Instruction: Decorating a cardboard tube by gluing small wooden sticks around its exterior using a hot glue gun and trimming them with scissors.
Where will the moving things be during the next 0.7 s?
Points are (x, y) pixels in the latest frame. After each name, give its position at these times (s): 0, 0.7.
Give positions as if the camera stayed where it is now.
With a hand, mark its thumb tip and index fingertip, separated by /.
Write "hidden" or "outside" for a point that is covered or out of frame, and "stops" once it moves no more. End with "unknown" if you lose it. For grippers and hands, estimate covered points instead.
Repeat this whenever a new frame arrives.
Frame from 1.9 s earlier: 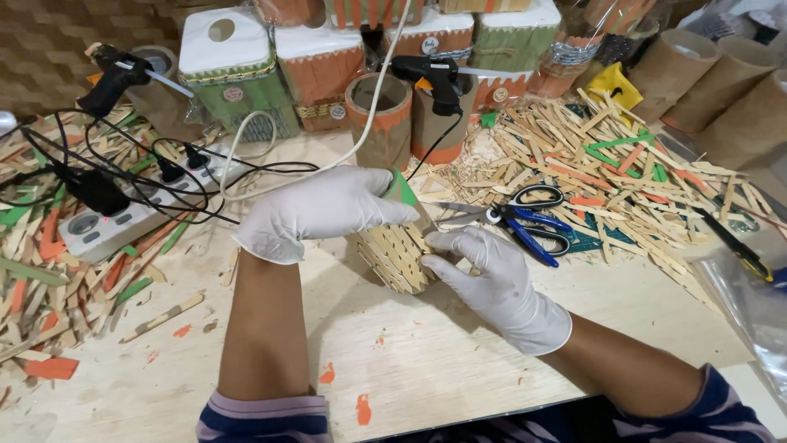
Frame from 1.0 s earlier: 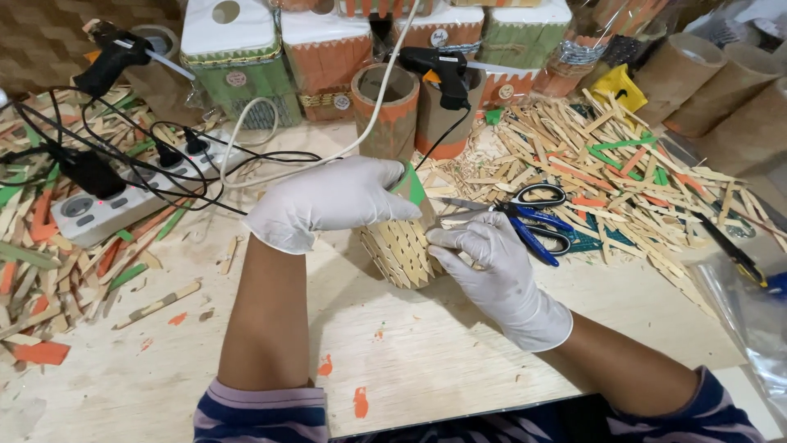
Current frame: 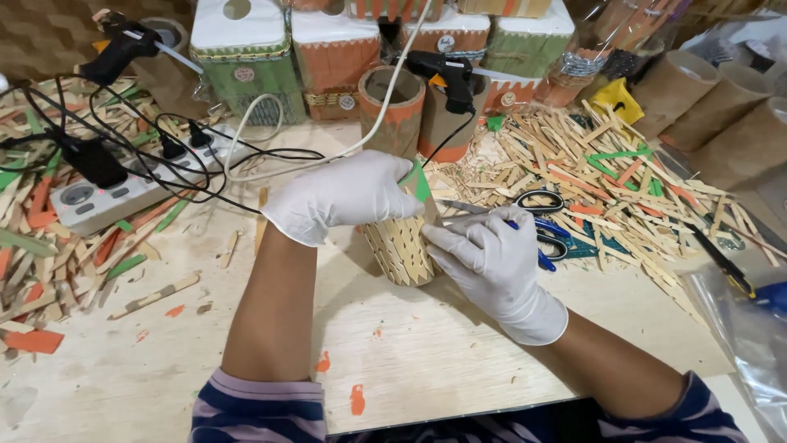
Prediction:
left hand: (416, 212)/(396, 201) (441, 197)/(411, 214)

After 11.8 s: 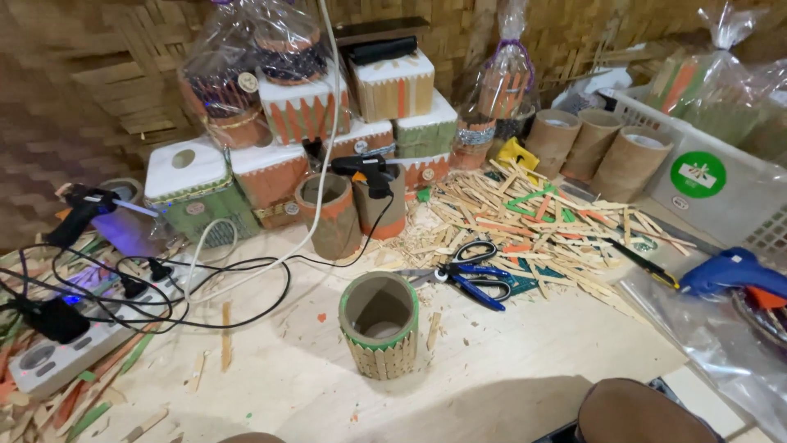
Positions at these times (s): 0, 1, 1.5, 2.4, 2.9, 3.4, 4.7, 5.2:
flat pale wooden stick: hidden hidden hidden (503, 192) (484, 185) (445, 194) hidden hidden

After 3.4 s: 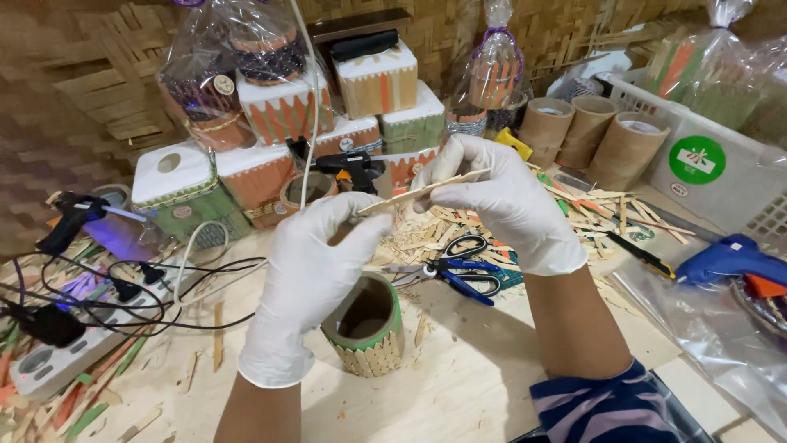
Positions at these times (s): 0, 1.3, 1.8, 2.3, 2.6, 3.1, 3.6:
flat pale wooden stick: hidden hidden hidden hidden hidden (416, 175) (347, 182)
left hand: (380, 230)/(387, 220) (329, 257)/(323, 234) (323, 269)/(316, 244) (322, 273)/(314, 234) (320, 274)/(302, 238) (319, 232)/(301, 204) (301, 191)/(320, 193)
right hand: (439, 198)/(446, 188) (595, 206)/(587, 198) (578, 209)/(581, 198) (531, 257)/(542, 250) (558, 257)/(568, 249) (423, 176)/(421, 167) (370, 179)/(365, 168)

